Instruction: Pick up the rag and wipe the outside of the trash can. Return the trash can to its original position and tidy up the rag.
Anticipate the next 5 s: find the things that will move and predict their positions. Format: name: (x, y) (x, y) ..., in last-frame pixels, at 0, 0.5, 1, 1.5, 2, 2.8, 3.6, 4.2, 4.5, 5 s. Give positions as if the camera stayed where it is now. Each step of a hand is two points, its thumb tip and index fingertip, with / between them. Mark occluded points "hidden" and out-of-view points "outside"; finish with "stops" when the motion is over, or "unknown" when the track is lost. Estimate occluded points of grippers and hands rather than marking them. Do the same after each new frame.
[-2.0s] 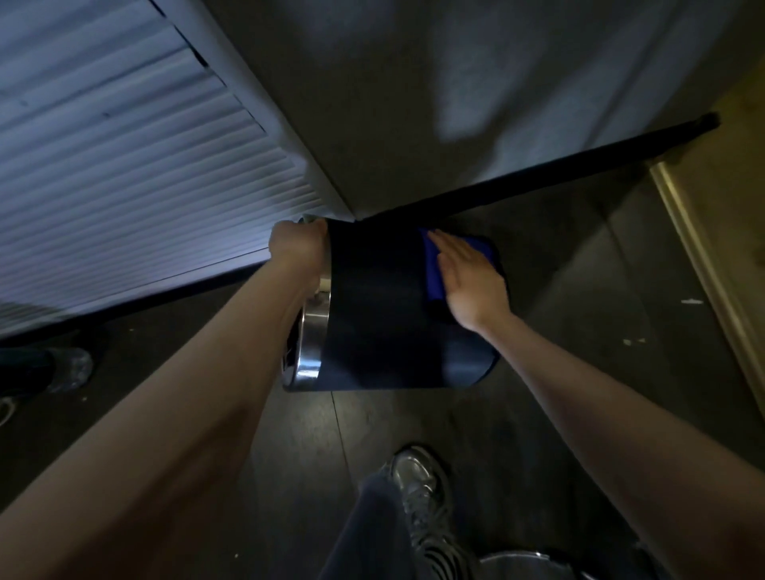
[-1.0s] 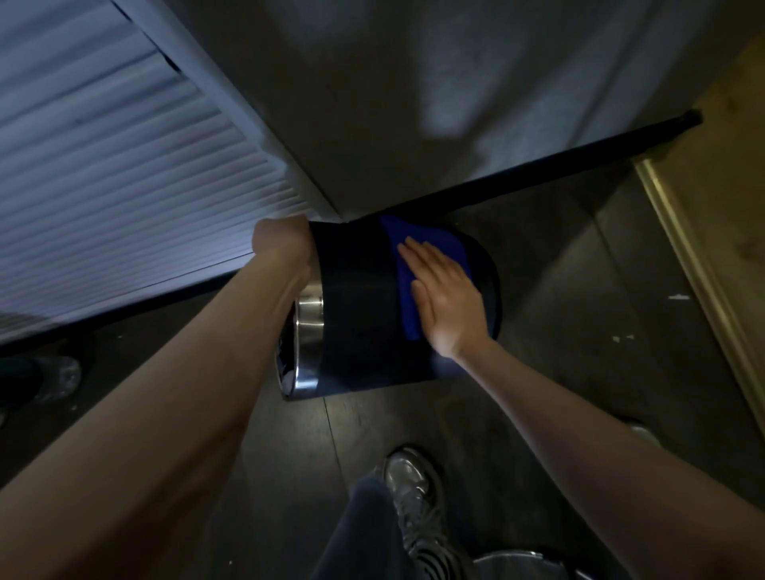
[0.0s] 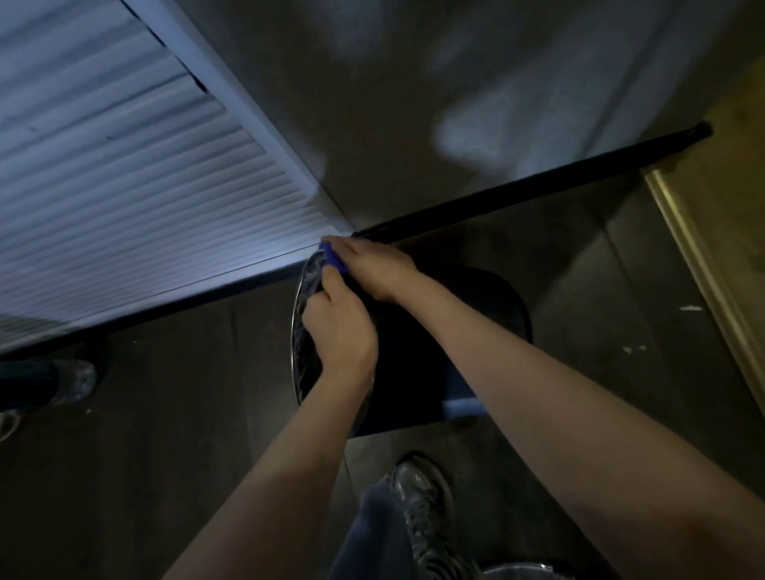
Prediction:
black trash can with metal rim: (404, 341) (404, 338) (404, 328) (402, 307) (426, 301) (454, 300) (455, 302) (459, 284) (466, 282) (484, 263)
blue rag with black trim: (335, 256) (351, 239) (424, 281) (460, 292) (479, 252) (418, 237) (414, 251) (477, 230) (550, 257) (576, 220)
left hand: (324, 262)/(369, 281) (344, 260)/(384, 290) (340, 226)/(379, 259) (322, 274)/(328, 297) (381, 214)/(367, 226) (370, 205)/(376, 207) (371, 210)/(378, 214) (431, 209)/(459, 211) (407, 241)/(381, 221) (413, 318)/(409, 322)
right hand: (335, 249)/(327, 246) (347, 236)/(346, 252) (392, 332)/(399, 282) (450, 281)/(453, 253) (478, 236)/(471, 229) (379, 255)/(384, 219) (375, 286)/(384, 242) (428, 200)/(450, 184) (496, 201)/(500, 195) (540, 186)/(539, 176)

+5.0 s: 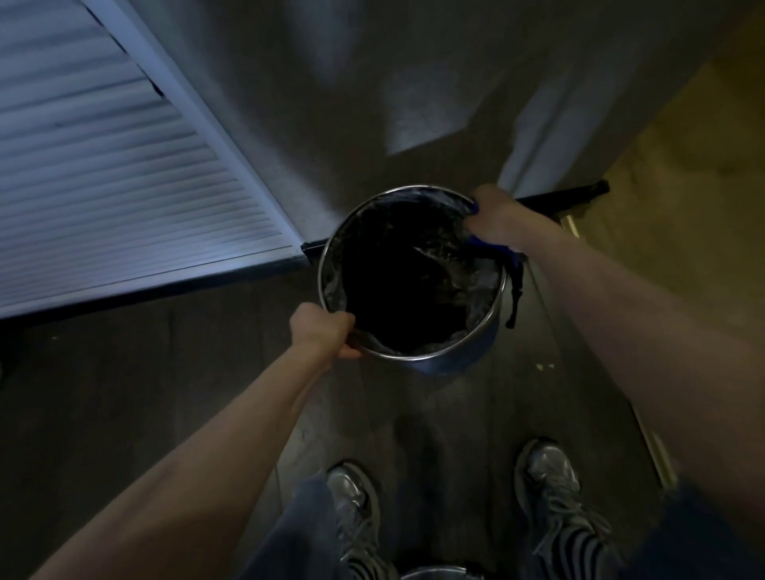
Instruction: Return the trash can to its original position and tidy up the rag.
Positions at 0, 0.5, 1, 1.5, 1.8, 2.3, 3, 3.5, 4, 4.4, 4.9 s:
black trash can with metal rim: (414, 279) (373, 275) (373, 294) (383, 290) stops
blue rag with black trim: (493, 249) (448, 266) (449, 283) (422, 175) (348, 125) hidden hidden hidden hidden hidden hidden
left hand: (348, 324)/(344, 328) (300, 312)/(296, 324) (309, 341)/(306, 347) (305, 272)/(304, 272) (220, 93)/(341, 135) unknown
right hand: (464, 217)/(466, 209) (426, 230)/(428, 219) (423, 241)/(424, 245) (455, 113)/(423, 121) (432, 4)/(348, 7) unknown

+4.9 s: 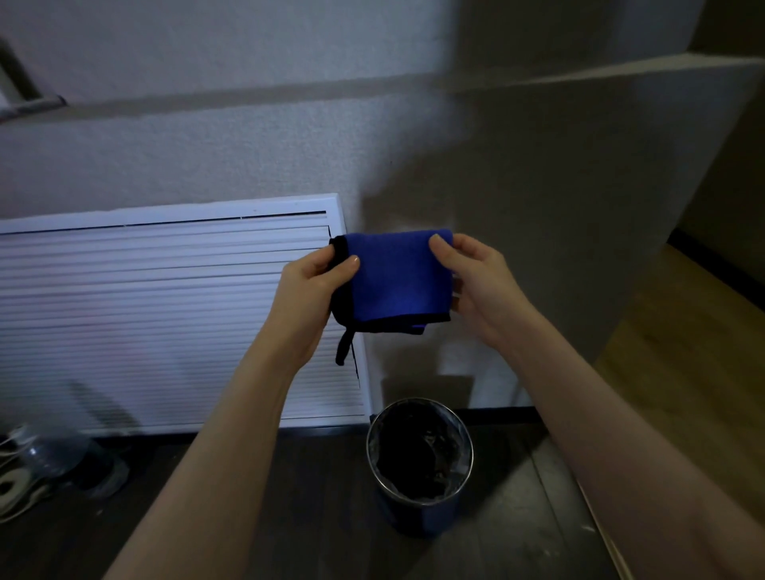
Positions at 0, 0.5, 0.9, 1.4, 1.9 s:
blue rag with black trim: (394, 280) (391, 281) (380, 272) (393, 169) (393, 54)
left hand: (356, 259)/(368, 241) (346, 258)/(358, 252) (328, 241)/(315, 231) (347, 156)/(345, 131) (358, 43)/(358, 34)
right hand: (429, 237)/(424, 234) (425, 237)/(421, 234) (415, 244)/(434, 222) (416, 144)/(433, 132) (420, 51)/(415, 32)

